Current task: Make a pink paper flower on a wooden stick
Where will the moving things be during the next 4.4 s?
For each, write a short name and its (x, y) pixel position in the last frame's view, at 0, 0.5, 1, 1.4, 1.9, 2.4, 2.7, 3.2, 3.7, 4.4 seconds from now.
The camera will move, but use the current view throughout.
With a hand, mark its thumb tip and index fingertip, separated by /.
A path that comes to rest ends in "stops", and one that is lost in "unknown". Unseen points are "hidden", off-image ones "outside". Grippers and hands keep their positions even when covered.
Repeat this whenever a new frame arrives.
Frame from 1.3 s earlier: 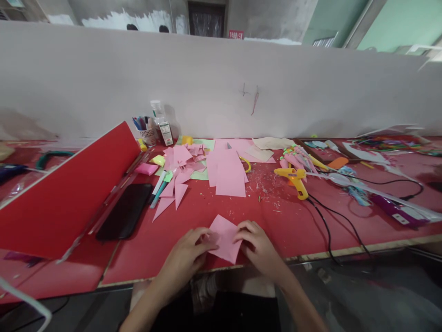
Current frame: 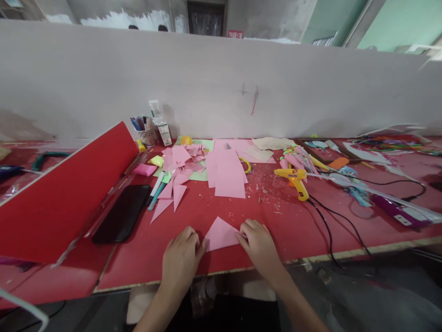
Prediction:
pink square paper sheet: (221, 235) (222, 236) (220, 236) (222, 233) (222, 236) (220, 237) (222, 233) (224, 186) (219, 182) (208, 209)
left hand: (203, 238)/(196, 253) (204, 248)/(219, 232) (204, 255)/(221, 231) (205, 254)/(219, 230) (201, 255)/(216, 233) (194, 256)/(210, 226) (209, 250)/(219, 218) (212, 199)/(220, 190) (212, 188)/(216, 185) (209, 193)/(209, 199)
right hand: (236, 229)/(241, 241) (234, 229)/(239, 238) (235, 233)/(230, 231) (209, 276)/(204, 249) (251, 263)/(241, 240) (252, 257)/(244, 239) (227, 249)/(221, 218) (226, 195)/(220, 177) (218, 182)/(215, 176) (210, 190)/(216, 197)

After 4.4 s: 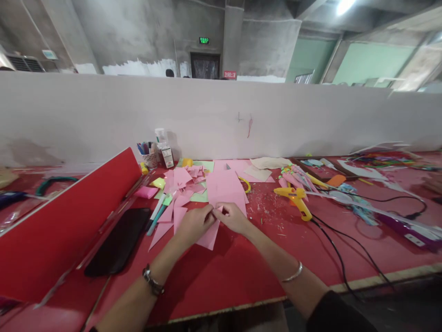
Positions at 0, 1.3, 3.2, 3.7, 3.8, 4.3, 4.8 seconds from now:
pink square paper sheet: (209, 232) (212, 221) (217, 210) (212, 206) (210, 206) (203, 200) (210, 199)
left hand: (210, 215)/(210, 221) (210, 212)/(204, 222) (220, 229)/(214, 198) unknown
right hand: (211, 212)/(217, 220) (220, 204)/(217, 201) (217, 204)/(211, 203) (222, 210)/(215, 201) (221, 209)/(215, 198) (222, 214)/(210, 204) (220, 202)/(221, 208)

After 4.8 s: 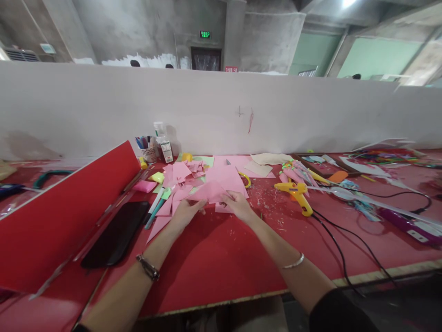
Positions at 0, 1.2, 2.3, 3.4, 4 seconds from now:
right hand: (219, 195)/(220, 202) (214, 195)/(214, 201) (211, 201)/(212, 199) stops

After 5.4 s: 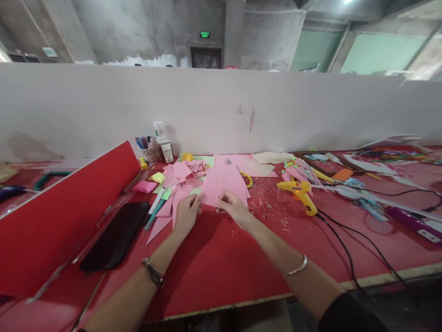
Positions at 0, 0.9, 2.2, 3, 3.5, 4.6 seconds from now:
pink square paper sheet: (211, 196) (216, 207) (211, 210) (215, 206) (211, 200) (213, 216)
left hand: (204, 194)/(200, 210) (212, 201)/(207, 216) (209, 196)/(201, 211) (215, 201)/(209, 214) (210, 196)/(205, 210) (215, 208)/(206, 220)
right hand: (214, 201)/(220, 202) (211, 201)/(214, 208) (210, 205)/(223, 213) (212, 198)/(217, 211) (208, 207)/(215, 217) (216, 205)/(212, 210)

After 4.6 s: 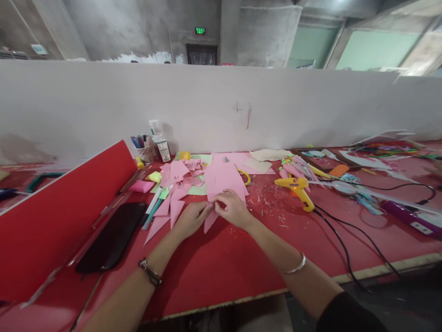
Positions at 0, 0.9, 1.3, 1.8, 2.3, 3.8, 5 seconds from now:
pink square paper sheet: (211, 214) (210, 206) (213, 211) (221, 196) (207, 201) (207, 208) (210, 203)
left hand: (213, 206)/(204, 218) (207, 201)/(201, 211) (206, 207)/(204, 214) (201, 198)/(200, 205) (203, 196)/(199, 207) (212, 203)/(209, 210) (214, 206)/(209, 211)
right hand: (215, 204)/(211, 208) (211, 202)/(217, 212) (207, 203)/(217, 213) (221, 187)/(221, 192) (210, 205)/(207, 195) (211, 201)/(213, 201) (213, 195)/(218, 209)

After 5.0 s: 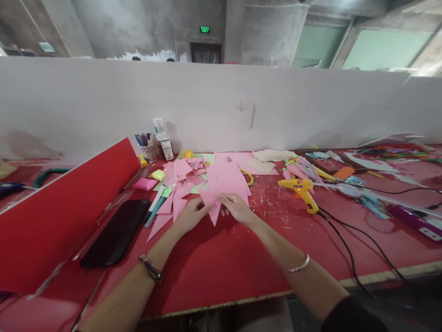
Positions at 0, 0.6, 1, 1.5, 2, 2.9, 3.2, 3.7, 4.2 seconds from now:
pink square paper sheet: (213, 203) (208, 202) (207, 203) (208, 201) (208, 198) (205, 198) (209, 199) (210, 202) (210, 208)
left hand: (217, 206)/(211, 211) (206, 201)/(205, 211) (211, 211)/(216, 220) (219, 207)/(212, 225) (209, 197)/(202, 216) (210, 198)/(206, 217) (211, 198)/(205, 212) stops
right hand: (216, 195)/(221, 209) (214, 205)/(211, 204) (212, 203)/(215, 205) (212, 203)/(214, 199) (213, 202)/(212, 202) (212, 204)/(212, 208) (213, 201)/(213, 205) (210, 205)/(214, 213) (210, 207)/(205, 212)

